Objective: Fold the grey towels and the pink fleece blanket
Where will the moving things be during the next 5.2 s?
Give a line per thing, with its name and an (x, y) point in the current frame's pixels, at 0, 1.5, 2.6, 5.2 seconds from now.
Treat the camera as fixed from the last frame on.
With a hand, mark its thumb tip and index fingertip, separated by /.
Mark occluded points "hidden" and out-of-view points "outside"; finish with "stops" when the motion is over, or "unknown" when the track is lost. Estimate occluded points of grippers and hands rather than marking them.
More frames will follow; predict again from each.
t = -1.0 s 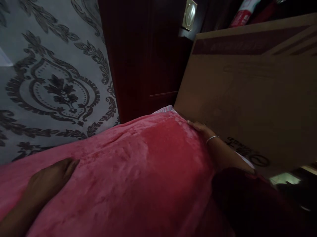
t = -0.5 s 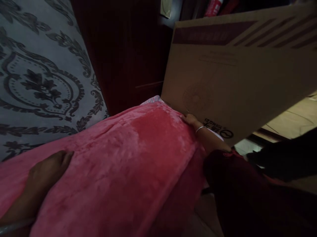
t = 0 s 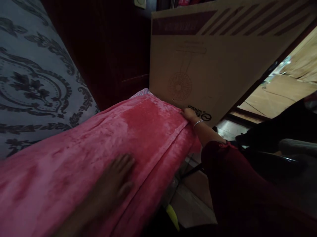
pink fleece blanket: (92, 168) (83, 189) (83, 189) outside
left hand: (134, 185)/(137, 164) outside unknown
right hand: (178, 112)/(181, 112) (129, 216)/(112, 213) outside/(100, 231) outside

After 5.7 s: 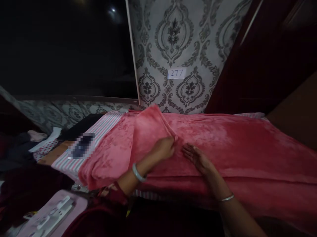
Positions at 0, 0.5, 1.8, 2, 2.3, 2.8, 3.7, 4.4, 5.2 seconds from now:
pink fleece blanket: (183, 144) (190, 144) stops
left hand: (172, 145)/(172, 147) (173, 164)/(178, 163) (184, 167)/(188, 165) (186, 171)/(189, 168) (186, 172)/(192, 168) (165, 143)/(165, 135) (160, 148)/(161, 139) (155, 139)/(154, 132) (153, 128)/(152, 124)
right hand: (191, 146)/(186, 145) (173, 132)/(172, 127) (177, 118)/(178, 112) (178, 121)/(179, 117) (179, 124)/(182, 119) (183, 140)/(186, 128) (174, 142)/(176, 133) (175, 134)/(177, 128) (159, 126)/(160, 121)

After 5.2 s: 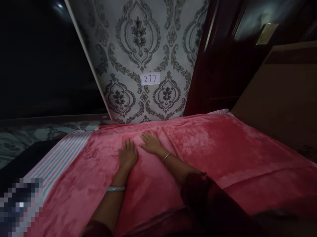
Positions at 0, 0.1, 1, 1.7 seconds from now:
left hand: (135, 148)/(132, 141) (135, 148)/(132, 141) (138, 146)/(134, 140) (155, 199)/(153, 177)
right hand: (141, 143)/(142, 135) (151, 138)/(152, 131) (172, 152)/(172, 142) (185, 165)/(181, 151)

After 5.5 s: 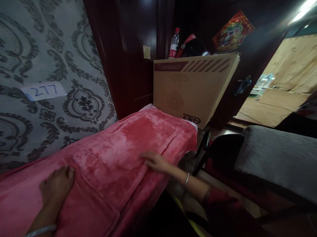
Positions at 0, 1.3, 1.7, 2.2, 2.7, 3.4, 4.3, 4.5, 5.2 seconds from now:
pink fleece blanket: (102, 168) (115, 153) (114, 152) (130, 144) (144, 134) (141, 136) (103, 176) (100, 180) (97, 187)
left hand: (73, 169)/(73, 168) (139, 166)/(141, 153) (141, 170)/(145, 157) (140, 125)/(138, 123) (148, 115)/(145, 116) (147, 114)/(146, 114) (103, 135)/(102, 137) (103, 139)/(103, 137) (97, 141)/(96, 145)
right hand: (145, 162)/(140, 157) (176, 127)/(177, 127) (178, 128)/(178, 128) (178, 125)/(178, 126) (178, 126)/(178, 125) (178, 126)/(179, 125) (134, 185)/(125, 183) (137, 182)/(123, 180) (133, 197)/(117, 196)

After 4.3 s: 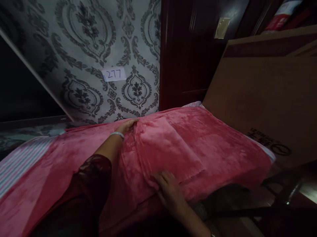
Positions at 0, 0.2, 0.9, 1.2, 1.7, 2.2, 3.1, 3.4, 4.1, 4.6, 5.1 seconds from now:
pink fleece blanket: (134, 158) (131, 160) (127, 163) (127, 162) (132, 160) (131, 155) (136, 153) (137, 155) (127, 161) stops
left hand: (143, 119)/(142, 121) (142, 122)/(142, 121) (137, 122)/(136, 125) (135, 126)/(135, 128) (157, 119)/(154, 121) (161, 119)/(159, 121) (158, 117)/(157, 118) (157, 117)/(157, 118) (143, 139)/(140, 131) (145, 140)/(141, 131) (153, 167)/(158, 159)
right hand: (157, 183)/(149, 176) (160, 182)/(149, 173) (153, 192)/(140, 182) (148, 193)/(139, 186) (161, 163)/(160, 147) (161, 167)/(159, 151) (186, 159)/(188, 151) (187, 159)/(188, 152) (140, 135)/(137, 129) (163, 125)/(164, 122) (159, 153)/(155, 143)

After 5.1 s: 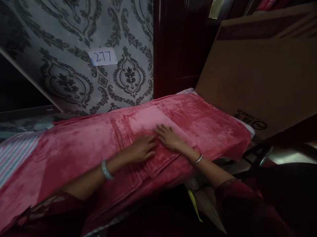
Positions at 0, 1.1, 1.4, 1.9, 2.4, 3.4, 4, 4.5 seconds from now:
pink fleece blanket: (126, 145) (126, 145) (126, 145) (126, 150) (112, 166) stops
left hand: (153, 150)/(157, 143) (138, 135)/(138, 127) (125, 120)/(124, 120) (120, 126)/(124, 125) (126, 196)/(130, 182) (126, 192)/(126, 174) (97, 144)/(93, 139) (91, 146)/(91, 149)
right hand: (158, 138)/(153, 130) (147, 127)/(146, 120) (155, 125)/(155, 119) (160, 129)/(158, 124) (136, 182)/(131, 173) (135, 194)/(125, 185) (163, 180)/(156, 175) (178, 169)/(173, 162)

